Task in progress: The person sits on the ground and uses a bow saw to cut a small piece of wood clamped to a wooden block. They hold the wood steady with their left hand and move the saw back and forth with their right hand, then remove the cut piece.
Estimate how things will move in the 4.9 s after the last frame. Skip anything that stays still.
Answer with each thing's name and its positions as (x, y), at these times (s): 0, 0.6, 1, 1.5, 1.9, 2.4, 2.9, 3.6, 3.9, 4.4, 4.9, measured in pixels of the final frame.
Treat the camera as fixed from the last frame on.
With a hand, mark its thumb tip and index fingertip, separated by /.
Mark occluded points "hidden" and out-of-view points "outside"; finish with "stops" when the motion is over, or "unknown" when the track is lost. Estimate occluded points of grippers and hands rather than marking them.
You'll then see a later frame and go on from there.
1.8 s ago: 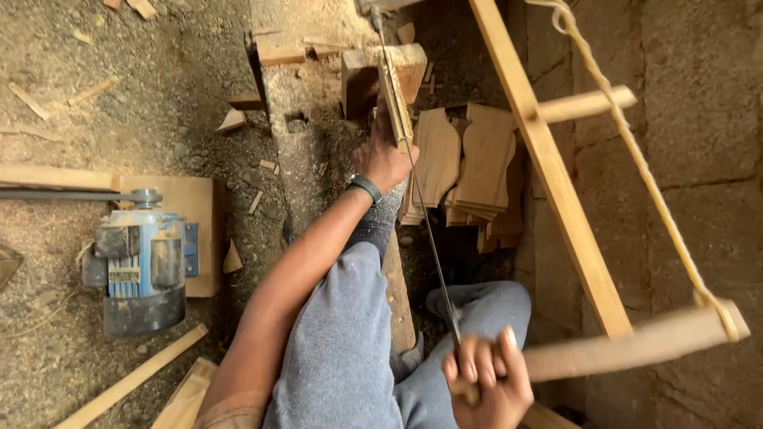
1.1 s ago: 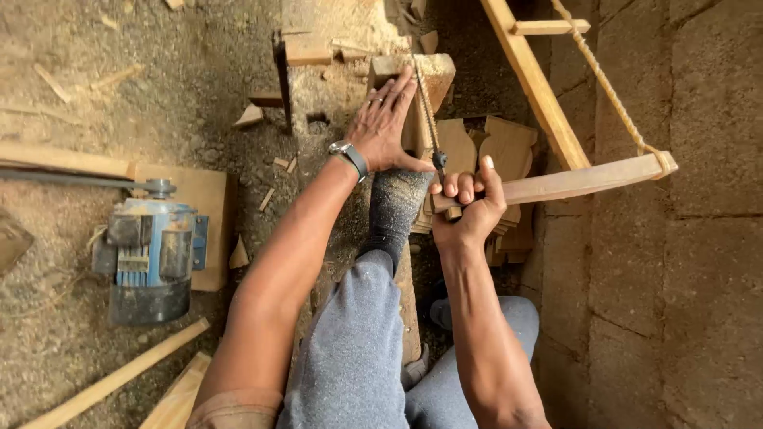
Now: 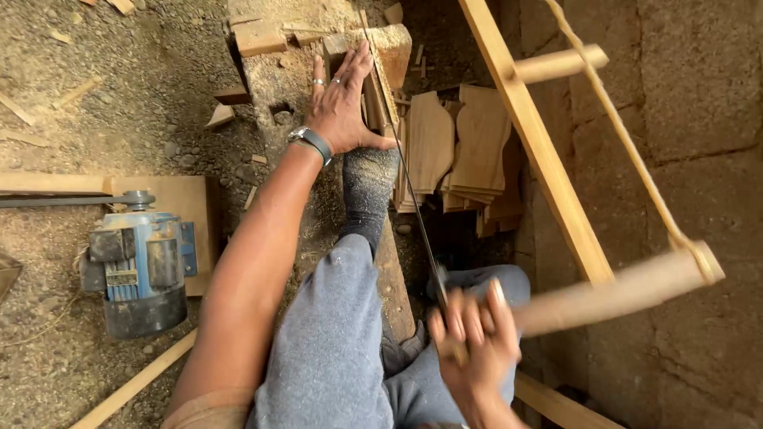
wooden bow saw: (508, 76) (487, 32) (472, 27) (524, 112) outside (487, 84) (447, 13) (447, 5) (507, 101) outside (477, 37)
right hand: (495, 286)/(488, 332) (474, 231)/(469, 260) (441, 212)/(438, 222) (506, 336)/(500, 375) (450, 155)/(444, 188) (480, 255)/(477, 290) (445, 162)/(442, 188) (444, 161)/(443, 187) (494, 308)/(489, 326) (453, 180)/(445, 215) (457, 209)/(456, 251)

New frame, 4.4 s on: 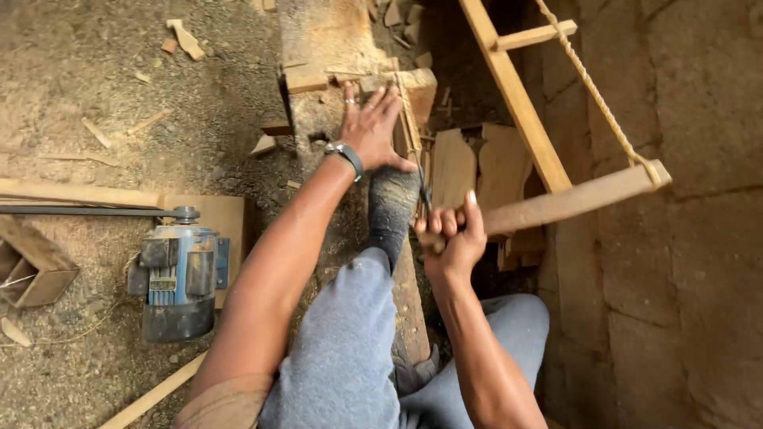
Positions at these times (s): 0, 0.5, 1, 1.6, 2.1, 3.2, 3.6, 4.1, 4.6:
wooden bow saw: (492, 46) (493, 80) (535, 149) (528, 128) (486, 33) (489, 54) (515, 105) (527, 120) (487, 36)
left hand: (421, 177)/(402, 100) (421, 174)/(400, 92) (421, 174)/(402, 94) (419, 174)/(400, 95) (421, 174)/(400, 118) (419, 172)/(402, 121) (421, 176)/(406, 116) (422, 174)/(404, 114) (424, 174)/(405, 122)
right hand: (471, 199)/(462, 230) (474, 226)/(472, 265) (506, 346)/(498, 384) (500, 321)/(493, 364) (458, 176)/(449, 201) (476, 191)/(467, 225) (502, 294)/(505, 277) (522, 328)/(513, 367) (472, 175)/(465, 209)

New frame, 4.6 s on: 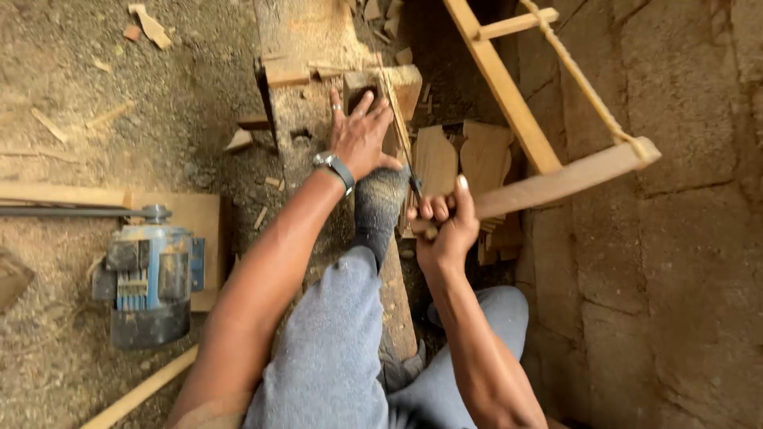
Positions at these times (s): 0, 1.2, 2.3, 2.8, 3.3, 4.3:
wooden bow saw: (477, 36) hidden hidden (328, 24) (478, 194) (505, 130)
left hand: (409, 172)/(389, 119) (401, 150)/(401, 106) (406, 165)/(389, 98) (413, 170)/(395, 99) (400, 158)/(397, 109) (399, 176)/(376, 110)
right hand: (461, 176)/(454, 210) (447, 213)/(455, 227) (496, 164)/(490, 159) (459, 207)/(455, 232) (439, 177)/(445, 205) (488, 322)/(482, 367)

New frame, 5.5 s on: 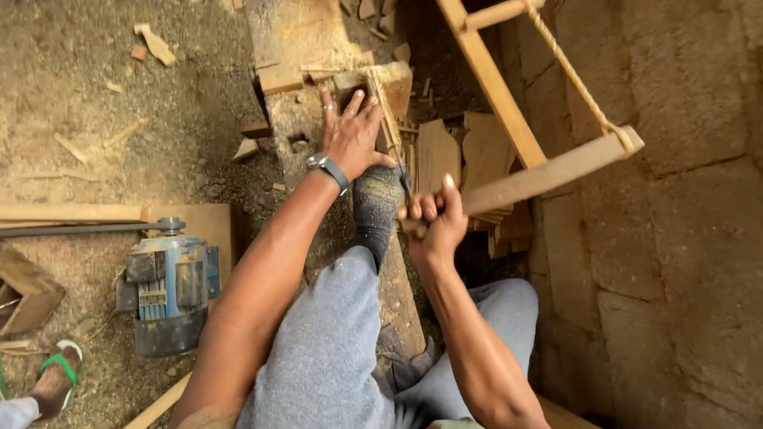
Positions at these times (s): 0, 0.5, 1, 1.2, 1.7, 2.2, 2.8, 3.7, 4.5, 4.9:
wooden bow saw: (463, 26) (469, 63) (446, 27) (481, 80) (445, 31) (446, 31) (487, 85) (448, 25) (474, 72) (486, 75)
left hand: (400, 165)/(381, 109) (401, 166)/(381, 108) (400, 165)/(380, 110) (399, 163)/(377, 107) (409, 165)/(379, 131) (416, 148)/(397, 147) (408, 134)/(373, 95) (414, 155)/(386, 113) (423, 145)/(385, 109) (428, 151)/(383, 113)
right hand: (447, 177)/(443, 208) (466, 212)/(461, 242) (438, 155)/(436, 185) (475, 258)/(474, 297) (452, 163)/(445, 188) (460, 163)/(456, 187) (488, 269)/(480, 310) (452, 135)/(451, 161) (479, 209)/(478, 254) (487, 236)/(485, 274)

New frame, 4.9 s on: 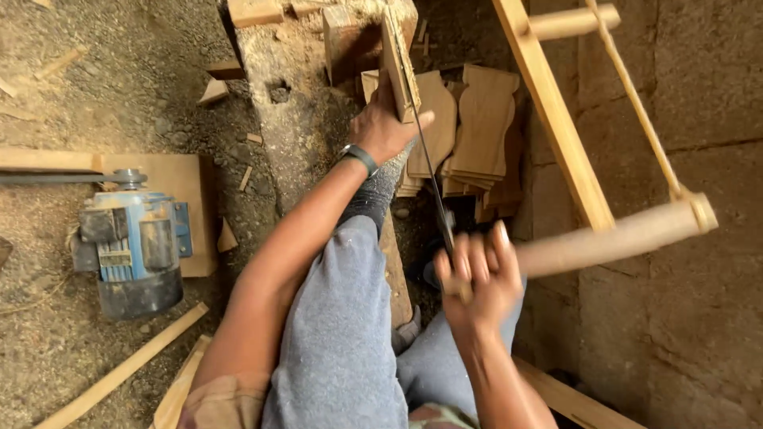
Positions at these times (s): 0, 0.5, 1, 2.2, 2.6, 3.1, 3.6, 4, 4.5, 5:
wooden bow saw: (521, 30) outside (527, 82) (528, 63) outside (544, 99) (513, 32) outside (548, 99) outside
left hand: (429, 114)/(379, 64) (332, 170)/(290, 144) (329, 162)/(289, 138) (405, 120)/(387, 85) (403, 118)/(387, 87) (401, 118)/(388, 89) stops
right hand: (500, 225)/(495, 267) (470, 121)/(459, 149) (513, 275)/(505, 305) (506, 261)/(496, 298) (465, 158)/(458, 192) (513, 310)/(504, 345) (495, 223)/(487, 257) (470, 173)/(464, 206) (514, 313)/(506, 348) (473, 102)/(468, 129)

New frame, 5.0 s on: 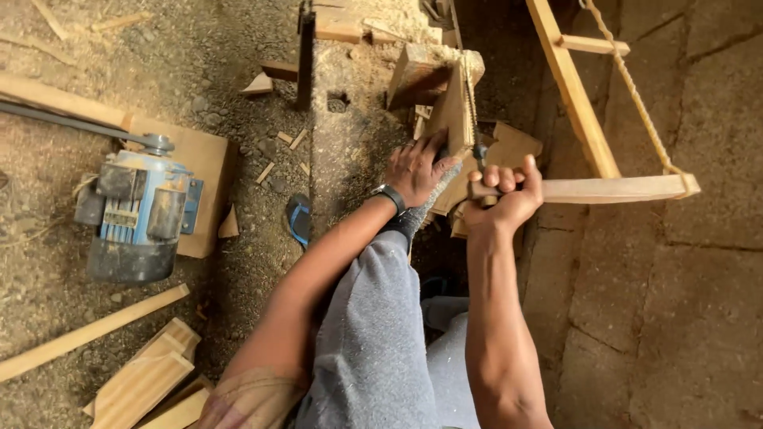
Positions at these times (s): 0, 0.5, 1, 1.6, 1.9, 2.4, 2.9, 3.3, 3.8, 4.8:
wooden bow saw: (553, 43) (592, 170) (578, 69) (566, 33) (600, 163) (586, 60) (570, 70) (598, 157) (591, 62) (555, 53)
right hand: (528, 159)/(518, 181) (540, 354)/(525, 392) (536, 215)/(521, 243) (525, 160)/(511, 184) (545, 343)/(533, 384) (536, 198)/(521, 226) (512, 208)/(501, 228) (540, 341)/(530, 383) (527, 204)/(515, 234) (555, 143)/(539, 171)

